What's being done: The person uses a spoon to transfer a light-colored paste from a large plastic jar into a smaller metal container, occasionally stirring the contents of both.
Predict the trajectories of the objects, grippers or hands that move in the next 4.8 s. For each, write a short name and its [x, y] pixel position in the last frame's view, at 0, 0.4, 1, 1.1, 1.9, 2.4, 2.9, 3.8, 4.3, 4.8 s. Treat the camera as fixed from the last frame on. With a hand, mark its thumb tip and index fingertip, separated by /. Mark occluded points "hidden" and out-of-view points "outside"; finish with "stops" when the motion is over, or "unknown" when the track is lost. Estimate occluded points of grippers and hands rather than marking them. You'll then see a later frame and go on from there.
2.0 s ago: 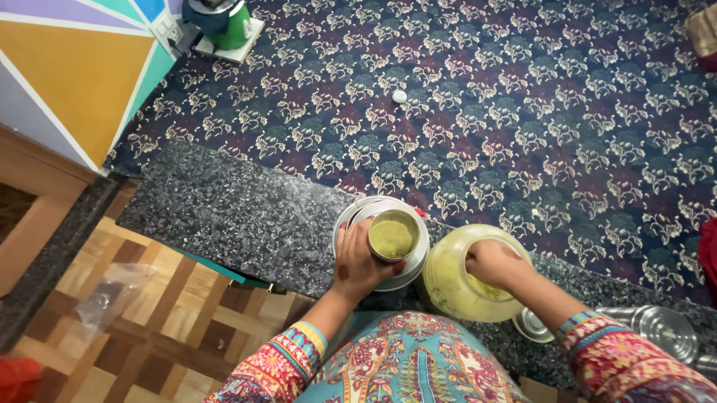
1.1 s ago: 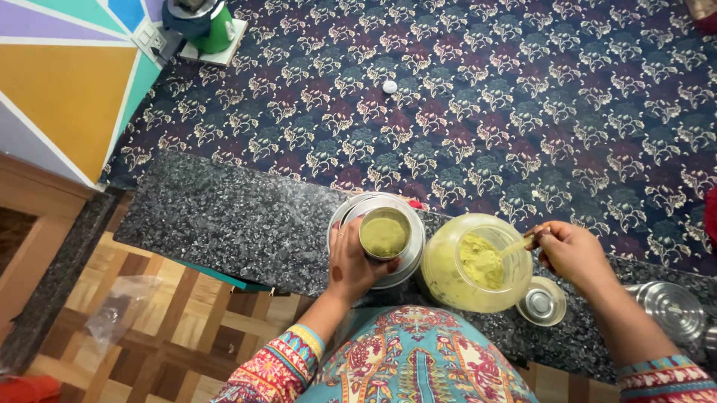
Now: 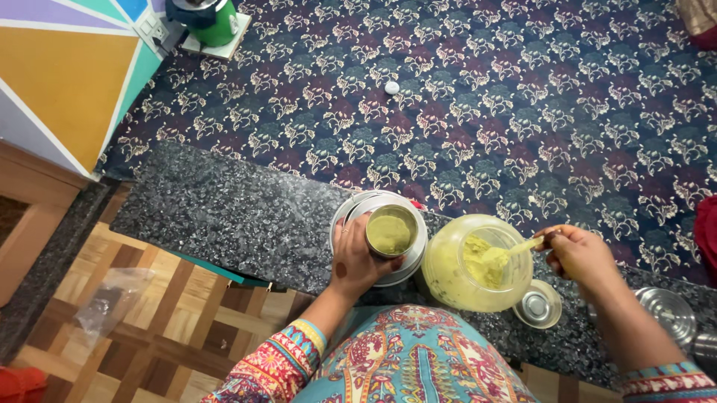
pale plastic spoon: [519, 249] [496, 207] [418, 214] [412, 220] [519, 216] hidden hidden [476, 253] [502, 251] [493, 253]
right hand: [550, 236]/[537, 240] [528, 182]/[515, 193] [448, 204]/[440, 207] [444, 215]/[436, 215] [562, 200]/[545, 202] [477, 251]/[481, 256] [476, 251]/[483, 258] [477, 249]/[476, 255] [528, 242]/[516, 240] [469, 249]/[469, 258]

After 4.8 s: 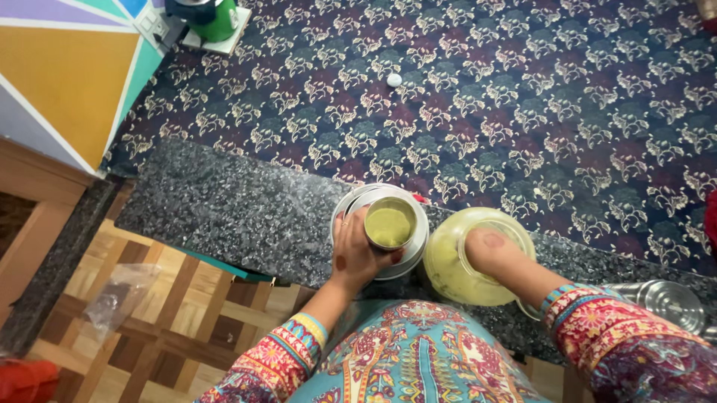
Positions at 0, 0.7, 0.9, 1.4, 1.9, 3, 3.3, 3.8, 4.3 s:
pale plastic spoon: [494, 246] [483, 250] [480, 251] [516, 250] [512, 225] [450, 204] [535, 233] hidden hidden
right hand: [471, 243]/[471, 251] [463, 259]/[462, 257] [479, 252]/[472, 247] [553, 252]/[537, 246] [555, 226]/[538, 225] [489, 211]/[475, 205] [571, 225]/[561, 222] [468, 249]/[472, 252] [463, 250]/[464, 252]

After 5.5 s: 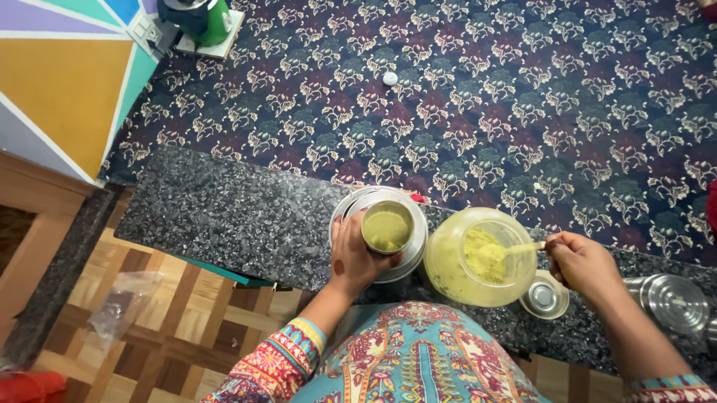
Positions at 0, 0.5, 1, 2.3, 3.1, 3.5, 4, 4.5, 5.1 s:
pale plastic spoon: [518, 249] [529, 242] [456, 195] [514, 203] hidden hidden hidden [486, 251] [516, 255]
right hand: [553, 244]/[542, 248] [568, 236]/[557, 241] [493, 179]/[486, 190] [558, 200]/[546, 208] [469, 236]/[468, 247] [457, 248]/[460, 253] [452, 258]/[454, 256] [496, 246]/[486, 249] [553, 259]/[542, 257]

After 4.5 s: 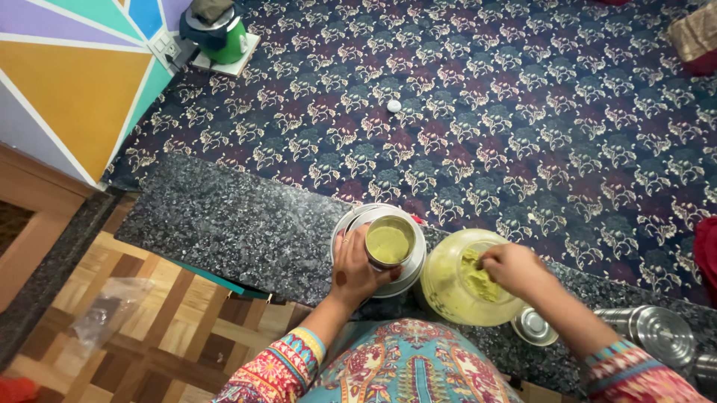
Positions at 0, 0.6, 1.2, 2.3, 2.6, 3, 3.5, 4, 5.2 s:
pale plastic spoon: [482, 269] [511, 274] [508, 244] [487, 232] [497, 273] hidden hidden hidden [504, 274]
right hand: [491, 264]/[482, 267] [546, 279]/[535, 277] [554, 246]/[540, 249] [530, 241]/[517, 243] [519, 276]/[513, 268] [465, 265]/[463, 265] [458, 272]/[454, 272] [452, 276]/[450, 276] [545, 280]/[533, 284]

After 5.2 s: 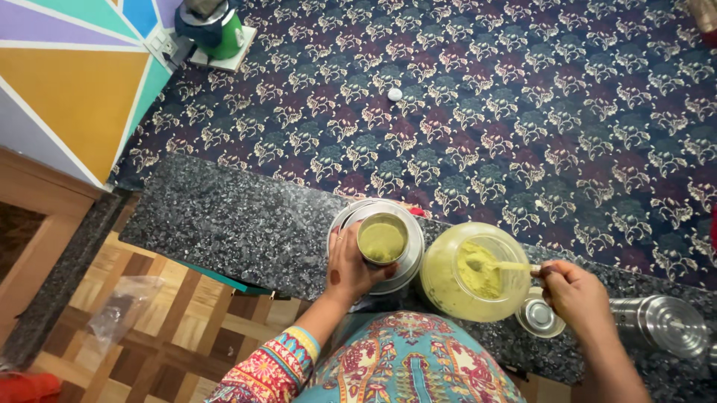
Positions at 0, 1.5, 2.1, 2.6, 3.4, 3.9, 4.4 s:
pale plastic spoon: [506, 265] [519, 233] hidden hidden hidden hidden hidden
right hand: [549, 271]/[536, 275] [568, 231]/[556, 244] [480, 248]/[477, 261] [469, 247]/[464, 253] [455, 256]/[450, 259] [454, 261]/[450, 263] [476, 265]/[471, 265]

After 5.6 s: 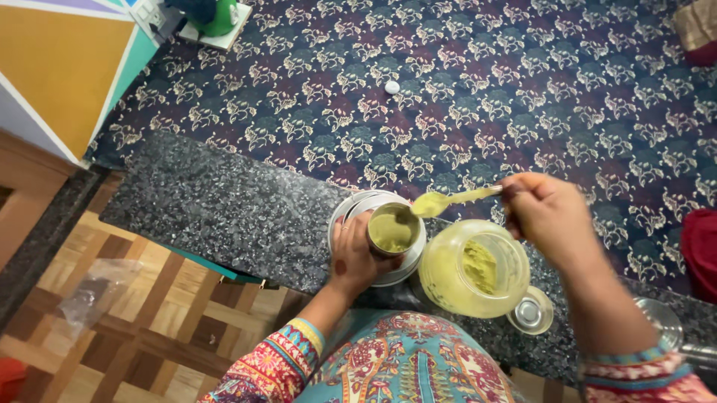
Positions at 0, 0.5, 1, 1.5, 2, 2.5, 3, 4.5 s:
pale plastic spoon: [462, 197] [415, 221] [415, 230] [412, 224] [394, 223] [403, 218] [408, 222] [401, 226]
right hand: [507, 186]/[497, 203] [451, 230]/[446, 220] [438, 227]/[439, 224] [426, 216]/[435, 219] [403, 220]/[407, 217] [415, 215]/[416, 211] [426, 212]/[433, 214] [424, 228]/[426, 226]

